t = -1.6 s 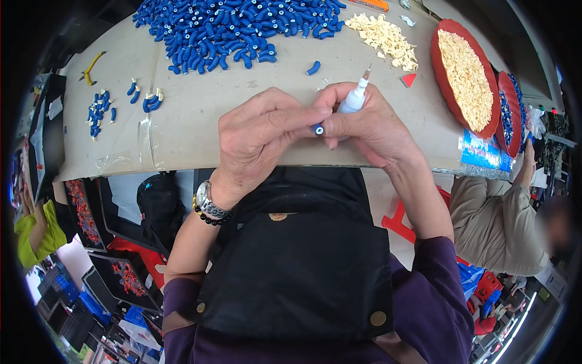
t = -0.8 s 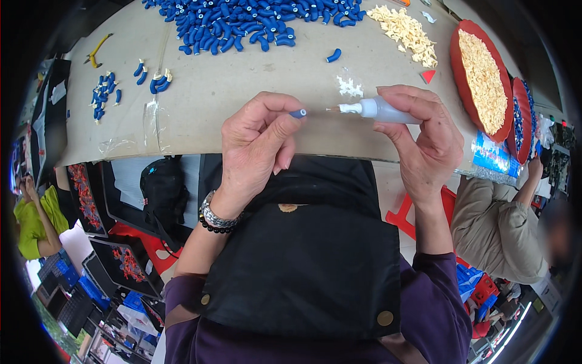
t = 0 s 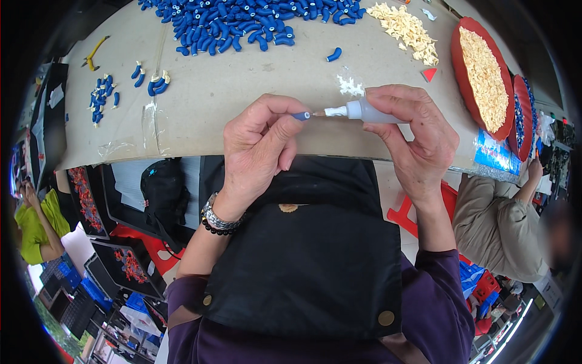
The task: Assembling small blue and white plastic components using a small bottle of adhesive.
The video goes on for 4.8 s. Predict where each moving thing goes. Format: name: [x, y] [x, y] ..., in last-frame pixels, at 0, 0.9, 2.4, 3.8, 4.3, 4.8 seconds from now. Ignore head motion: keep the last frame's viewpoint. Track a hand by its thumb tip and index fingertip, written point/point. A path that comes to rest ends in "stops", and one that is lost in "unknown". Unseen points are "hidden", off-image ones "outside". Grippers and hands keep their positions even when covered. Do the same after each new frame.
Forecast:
small white glue bottle: [373, 111] [425, 81] [382, 51] [383, 90] [365, 86] [327, 83]
curved blue plastic piece: [301, 116] [300, 116] [304, 119] [327, 100] [267, 97] [230, 116]
tiny cream plastic piece: hidden hidden hidden hidden [309, 79] [314, 90]
left hand: [297, 118]/[302, 113] [296, 119]/[299, 116] [274, 114]/[274, 113] [316, 108]/[327, 96] [259, 105]/[266, 96] [235, 122]/[240, 113]
right hand: [374, 120]/[377, 101] [408, 93]/[419, 62] [400, 68]/[403, 67] [344, 89]/[343, 94] [336, 81]/[335, 75] [328, 80]/[322, 77]

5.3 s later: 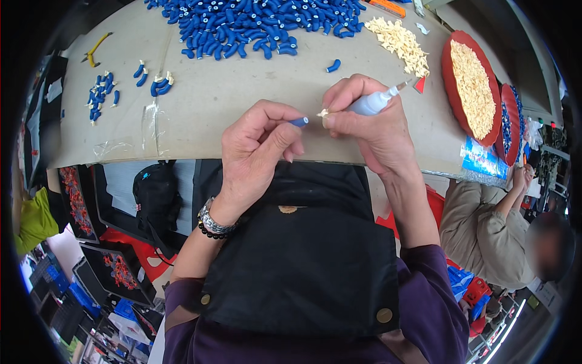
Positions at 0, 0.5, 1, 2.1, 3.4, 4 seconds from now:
small white glue bottle: [373, 103] [368, 107] [359, 108] [352, 110] [360, 113] [373, 108]
curved blue plastic piece: [299, 122] [304, 124] [304, 129] [283, 123] [145, 88] [145, 88]
curved blue plastic piece: [335, 66] [335, 66] [335, 66] [335, 66] [314, 116] [294, 111]
tiny cream plastic piece: [323, 113] [321, 122] [316, 127] [294, 122] [149, 93] [149, 93]
left hand: [295, 125]/[300, 118] [298, 123]/[305, 120] [300, 127]/[305, 124] [280, 124]/[281, 118] [310, 116]/[320, 109] [290, 112]/[295, 108]
right hand: [328, 113]/[337, 107] [326, 123]/[329, 113] [319, 127]/[324, 117] [315, 134]/[313, 113] [316, 124]/[332, 108] [365, 119]/[377, 95]

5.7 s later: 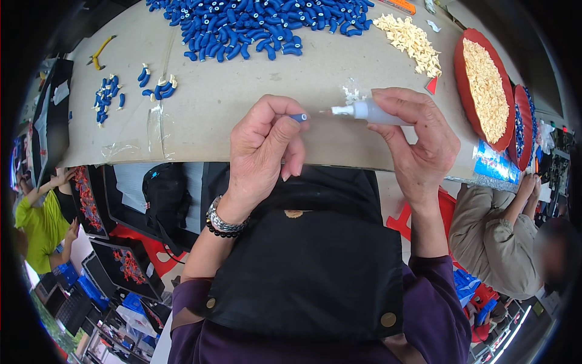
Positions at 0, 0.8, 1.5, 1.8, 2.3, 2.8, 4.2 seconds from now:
small white glue bottle: [375, 111] [408, 45] [389, 90] [400, 91] [372, 99] [368, 108] [363, 116]
curved blue plastic piece: [298, 117] [301, 125] [308, 123] [308, 123] [304, 122] [311, 127] [315, 134]
tiny cream plastic piece: hidden hidden hidden hidden [331, 111] [327, 127] [324, 133]
left hand: [294, 118]/[301, 115] [295, 124]/[300, 125] [303, 122]/[307, 120] [305, 123]/[309, 122] [299, 121]/[308, 120] [307, 126]/[311, 124] [312, 131]/[313, 135]
right hand: [373, 121]/[380, 100] [401, 47]/[404, 40] [389, 88]/[387, 83] [374, 85]/[377, 88] [333, 107]/[336, 101] [332, 123]/[332, 116] [325, 128]/[330, 129]

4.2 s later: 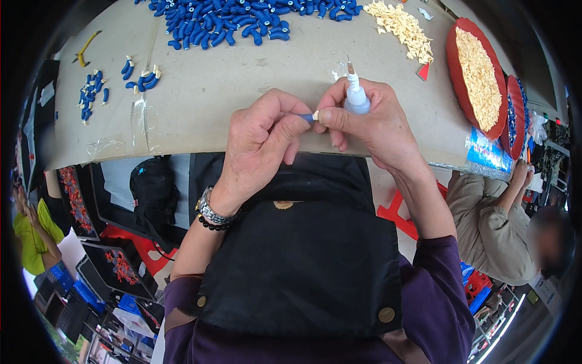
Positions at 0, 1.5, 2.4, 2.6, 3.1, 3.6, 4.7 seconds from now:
small white glue bottle: [356, 99] [300, 32] [368, 94] [375, 96] [362, 102] [357, 102] [418, 36]
curved blue plastic piece: [306, 117] [148, 72] [151, 78] stops
curved blue plastic piece: hidden [282, 41] [293, 92] [291, 95] [288, 101] [289, 103] [289, 107]
tiny cream plastic piece: [316, 116] [156, 63] [155, 68] stops
left hand: [303, 115]/[303, 119] [156, 72]/[145, 69] [288, 94]/[296, 90] [287, 97]/[294, 92] [285, 100]/[295, 99] [285, 101]/[295, 100] [286, 107]/[292, 104]
right hand: [316, 112]/[322, 113] [292, 41]/[296, 26] [347, 104]/[360, 66] [370, 108]/[372, 80] [370, 110]/[369, 89] [357, 116]/[362, 91] [394, 36]/[401, 34]

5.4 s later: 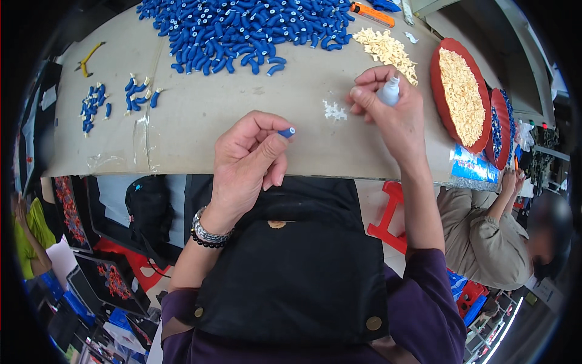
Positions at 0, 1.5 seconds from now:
small white glue bottle: [389, 92] [358, 123]
curved blue plastic piece: [287, 132] [298, 138]
left hand: [281, 132]/[288, 130] [293, 138]/[299, 133]
right hand: [354, 90]/[360, 88] [322, 133]/[326, 129]

